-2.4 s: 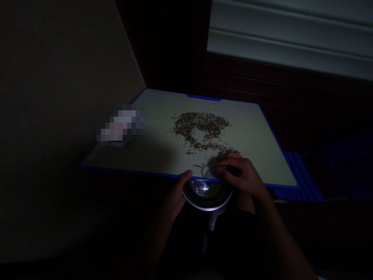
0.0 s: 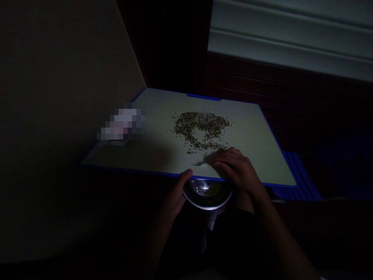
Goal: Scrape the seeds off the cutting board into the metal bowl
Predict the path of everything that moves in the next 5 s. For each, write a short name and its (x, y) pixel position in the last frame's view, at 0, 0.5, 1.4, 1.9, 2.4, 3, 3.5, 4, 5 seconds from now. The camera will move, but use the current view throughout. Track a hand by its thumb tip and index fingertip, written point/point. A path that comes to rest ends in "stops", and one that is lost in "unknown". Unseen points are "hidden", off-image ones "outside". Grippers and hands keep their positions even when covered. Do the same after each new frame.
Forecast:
small clear plastic scraper: (207, 160) (208, 163) (207, 165) (207, 164) (211, 165) (209, 167) (209, 171) (208, 166) (205, 171)
right hand: (217, 165)/(210, 163) (218, 165)/(210, 165) (217, 167)/(211, 168) (219, 168)/(210, 166) (220, 164)/(215, 165) (219, 169)/(215, 170) (219, 173)/(217, 174) (217, 170)/(213, 168) (216, 174)/(212, 173)

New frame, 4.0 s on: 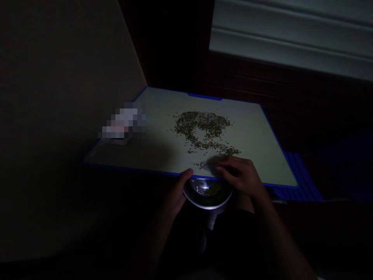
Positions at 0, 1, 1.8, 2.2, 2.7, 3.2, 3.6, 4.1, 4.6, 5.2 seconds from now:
small clear plastic scraper: (209, 166) (206, 170) (201, 168) (209, 164) (206, 161) (203, 164) (203, 172) (205, 163) (203, 163) (206, 158)
left hand: (193, 169)/(194, 165) (193, 169)/(196, 167) (193, 169)/(196, 170) (193, 170)/(196, 170) (193, 169)/(194, 166) (193, 170)/(195, 166) (193, 169)/(197, 173) (193, 170)/(195, 168) (193, 169)/(194, 166) (193, 169)/(193, 165)
right hand: (218, 170)/(214, 167) (217, 174)/(213, 172) (209, 175)/(204, 171) (216, 168)/(212, 165) (217, 166)/(211, 162) (213, 169)/(208, 168) (214, 172)/(209, 173) (215, 168)/(210, 164) (212, 169)/(207, 164) (215, 162)/(211, 159)

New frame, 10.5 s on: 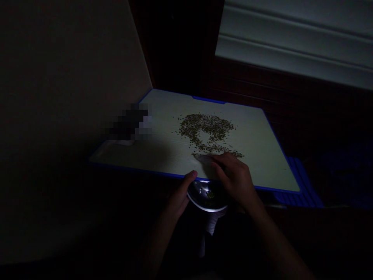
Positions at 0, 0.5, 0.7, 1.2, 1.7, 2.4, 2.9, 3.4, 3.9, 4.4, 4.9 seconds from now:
small clear plastic scraper: (203, 159) (202, 162) (211, 161) (225, 157) (202, 167) (227, 151) (217, 156) (220, 153) (222, 153) (217, 153) (216, 154)
right hand: (215, 165)/(208, 159) (210, 167)/(206, 162) (220, 166)/(216, 163) (233, 163)/(230, 158) (211, 171)/(206, 166) (233, 156)/(230, 152) (226, 161)/(220, 158) (227, 158)/(223, 154) (231, 158)/(226, 154) (225, 161)/(218, 156) (225, 161)/(218, 157)

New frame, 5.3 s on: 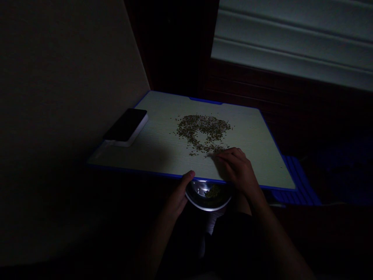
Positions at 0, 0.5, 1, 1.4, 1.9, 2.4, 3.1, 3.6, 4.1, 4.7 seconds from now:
small clear plastic scraper: (214, 155) (213, 156) (211, 161) (208, 167) (208, 172) (208, 175) (229, 150) (240, 149) (242, 169) (241, 178)
right hand: (221, 162)/(214, 158) (223, 162)/(216, 159) (222, 165)/(215, 163) (220, 170)/(211, 168) (219, 175)/(213, 172) (219, 176)/(213, 176) (238, 155)/(235, 149) (249, 155)/(248, 147) (254, 176)/(252, 170) (249, 187)/(248, 180)

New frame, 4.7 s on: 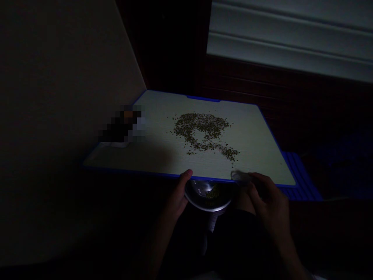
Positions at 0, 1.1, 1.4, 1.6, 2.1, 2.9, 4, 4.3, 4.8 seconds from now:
small clear plastic scraper: (240, 176) (239, 165) (233, 168) (231, 170) (228, 172) (243, 163) (244, 162) (247, 158) (240, 162)
right hand: (248, 185)/(247, 177) (249, 171)/(247, 165) (244, 174)/(241, 167) (242, 177)/(238, 170) (241, 179)/(237, 172) (250, 170)/(249, 162) (251, 168)/(249, 160) (252, 166)/(252, 157) (249, 169)/(247, 161)

